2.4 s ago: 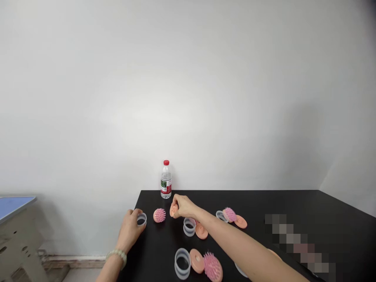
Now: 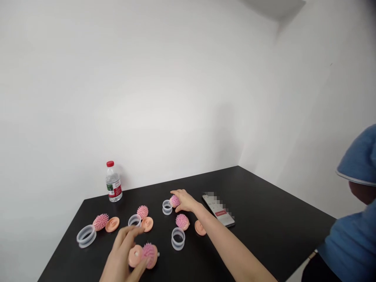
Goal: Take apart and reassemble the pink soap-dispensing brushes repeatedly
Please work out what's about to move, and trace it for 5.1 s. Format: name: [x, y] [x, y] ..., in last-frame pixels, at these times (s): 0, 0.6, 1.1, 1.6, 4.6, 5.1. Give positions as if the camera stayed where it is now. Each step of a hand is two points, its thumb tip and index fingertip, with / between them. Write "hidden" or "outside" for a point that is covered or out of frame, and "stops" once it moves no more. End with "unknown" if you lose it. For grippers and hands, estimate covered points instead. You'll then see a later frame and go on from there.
pink bristle brush head: [175, 201] [182, 189] [189, 211] [186, 249] hidden [173, 280]
clear plastic brush reservoir: [167, 207] [173, 206] [173, 217] [170, 258] hidden outside
left hand: [144, 251]/[145, 231] [177, 203]/[173, 199] [179, 223]/[176, 210] [182, 266]/[180, 245] unknown
right hand: [172, 203]/[170, 196] [179, 193]/[178, 188] [189, 222]/[182, 202] [185, 273]/[177, 237] outside/[164, 241] outside/[163, 258]

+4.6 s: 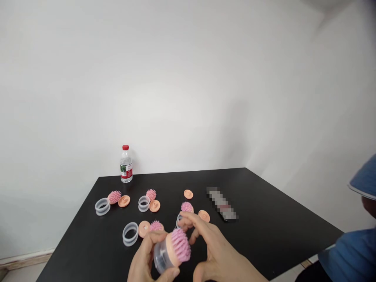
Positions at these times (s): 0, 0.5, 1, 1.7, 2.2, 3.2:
pink bristle brush head: hidden [183, 250] [191, 245] [158, 219] [157, 222] [165, 243]
clear plastic brush reservoir: hidden [167, 256] [181, 246] [169, 221] [169, 220] [174, 243]
peach round brush cap: [188, 193] [188, 193] [188, 193] [187, 193] [176, 196] [184, 240]
right hand: outside/[176, 218] [184, 273]/[175, 232] [183, 238]/[185, 243] [182, 189]/[182, 186] [174, 192]/[177, 194] [185, 255]/[182, 225]

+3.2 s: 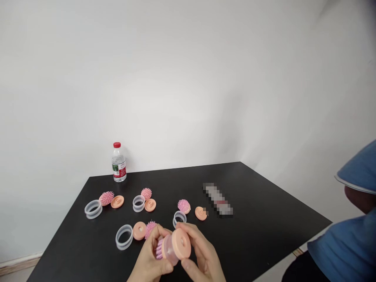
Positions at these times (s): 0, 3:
pink bristle brush head: [161, 248] outside
clear plastic brush reservoir: [170, 248] outside
peach round brush cap: [182, 244] outside
left hand: [171, 268]/[170, 242] outside
right hand: [182, 261]/[179, 228] outside

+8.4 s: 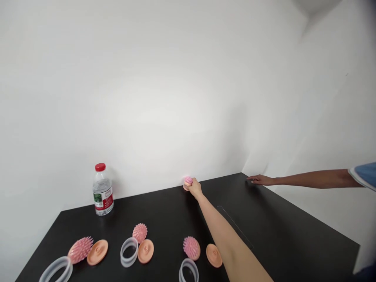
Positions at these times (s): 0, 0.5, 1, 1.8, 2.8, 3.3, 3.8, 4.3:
pink bristle brush head: [192, 248] [192, 248] [195, 249] [222, 264] outside outside outside outside
clear plastic brush reservoir: [189, 272] [189, 272] [189, 272] outside outside outside outside outside
right hand: [185, 182]/[187, 180] [186, 199]/[185, 189] [200, 275]/[181, 252] outside/[224, 262] outside outside outside outside

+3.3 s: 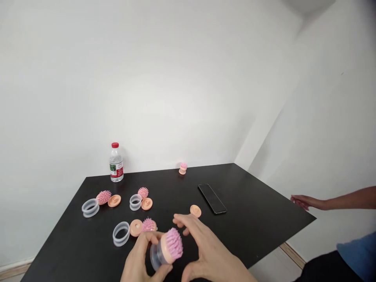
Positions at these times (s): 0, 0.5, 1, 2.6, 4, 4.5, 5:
pink bristle brush head: [172, 245] [177, 254] [173, 242] hidden hidden hidden [155, 276]
clear plastic brush reservoir: [157, 255] [163, 260] [163, 250] hidden hidden hidden [168, 265]
peach round brush cap: [195, 211] [195, 211] [195, 211] [174, 248] [180, 268] [174, 258] [178, 259]
left hand: [167, 264]/[159, 250] [168, 265]/[161, 254] [171, 251]/[165, 231] unknown
right hand: outside/[171, 224] [179, 271]/[168, 239] [188, 246]/[182, 212] [177, 268]/[180, 258] outside/[168, 257] [174, 281]/[166, 241] [190, 272]/[169, 251]

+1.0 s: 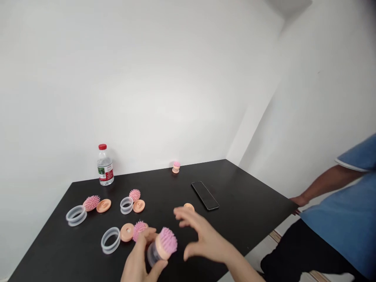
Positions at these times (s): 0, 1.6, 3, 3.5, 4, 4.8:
pink bristle brush head: [166, 243] hidden hidden hidden [146, 281] [142, 281]
clear plastic brush reservoir: [154, 253] hidden hidden hidden [159, 269] [154, 268]
peach round brush cap: [189, 207] [165, 251] [170, 271] [165, 260] [168, 262] [162, 260]
right hand: [180, 247]/[174, 212] [167, 273]/[171, 261] outside/[159, 261] outside/[156, 244] [180, 275]/[160, 254] [160, 263]/[158, 259]

